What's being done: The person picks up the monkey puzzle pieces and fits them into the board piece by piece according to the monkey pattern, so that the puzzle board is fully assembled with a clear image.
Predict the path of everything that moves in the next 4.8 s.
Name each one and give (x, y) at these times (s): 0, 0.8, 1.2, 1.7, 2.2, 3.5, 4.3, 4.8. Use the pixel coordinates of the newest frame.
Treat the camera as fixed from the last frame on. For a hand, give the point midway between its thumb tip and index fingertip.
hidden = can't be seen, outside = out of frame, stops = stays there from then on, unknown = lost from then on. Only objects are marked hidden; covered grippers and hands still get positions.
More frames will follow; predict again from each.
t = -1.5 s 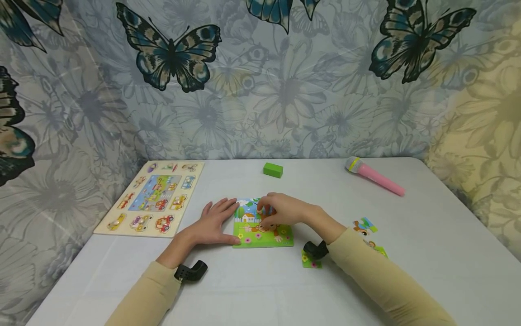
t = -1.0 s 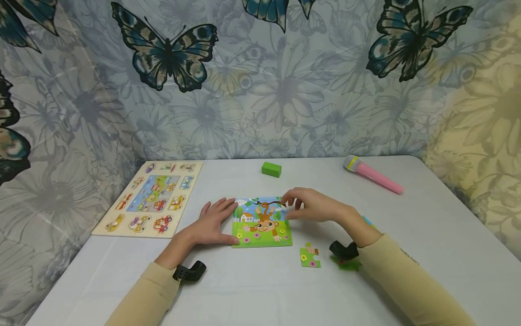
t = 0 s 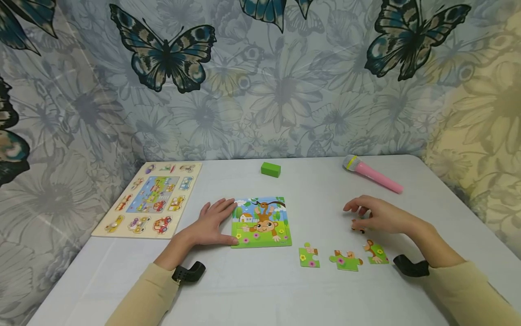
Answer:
blue puzzle piece with monkey eye: (361, 226) (362, 224) (362, 224) (366, 226) (349, 225) (280, 216) (276, 218) (276, 219)
right hand: (355, 220) (362, 226) (364, 225) (368, 221) (353, 219) (285, 207) (277, 215) (277, 217)

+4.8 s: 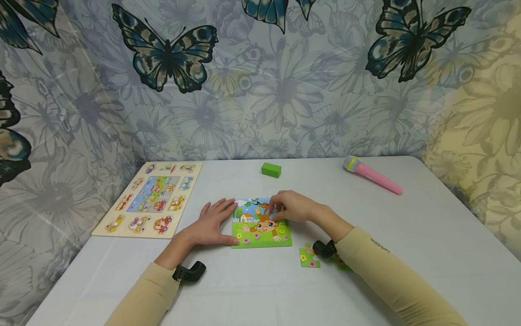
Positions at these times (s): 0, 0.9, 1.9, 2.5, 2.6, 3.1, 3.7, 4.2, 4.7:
green corner puzzle piece with two flowers: (309, 256) (309, 256) (309, 256) (309, 256) (307, 253) (308, 254) (309, 255) (303, 248) (284, 233)
right hand: (278, 217) (278, 224) (286, 220) (310, 249) (311, 252) (312, 253) (312, 247) (309, 239) (292, 223)

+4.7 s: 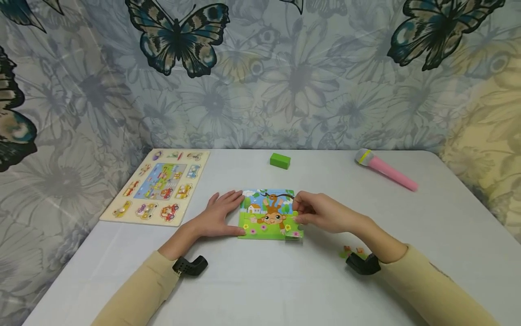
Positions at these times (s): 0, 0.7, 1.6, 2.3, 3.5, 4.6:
green corner puzzle piece with two flowers: (293, 228) (259, 218) (254, 225) stops
right hand: (303, 219) (271, 208) (259, 218) (257, 228) (302, 223) (356, 251)

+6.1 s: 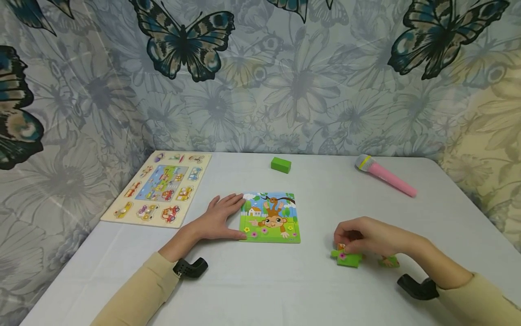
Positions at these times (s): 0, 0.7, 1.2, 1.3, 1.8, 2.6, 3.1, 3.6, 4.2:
green edge puzzle piece with pink flower: (348, 256) (307, 238) (283, 231) (279, 229) (270, 228) stops
right hand: (349, 250) (308, 233) (287, 225) (283, 224) (272, 223) (269, 230) (273, 228) (303, 220) (351, 227)

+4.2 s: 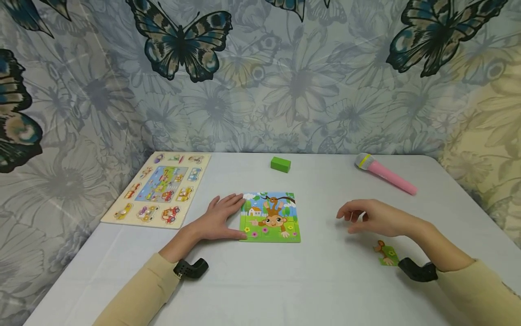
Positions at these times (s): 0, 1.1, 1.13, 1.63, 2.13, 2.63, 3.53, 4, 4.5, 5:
green corner puzzle piece with monkey paw: (387, 254) (387, 254) (387, 254) (387, 254) (386, 255) (383, 250) (318, 230) (301, 227) (288, 227) hidden
right hand: (351, 226) (392, 249) (392, 249) (393, 251) (391, 252) (388, 241) (325, 222) (307, 218) (295, 219) unknown

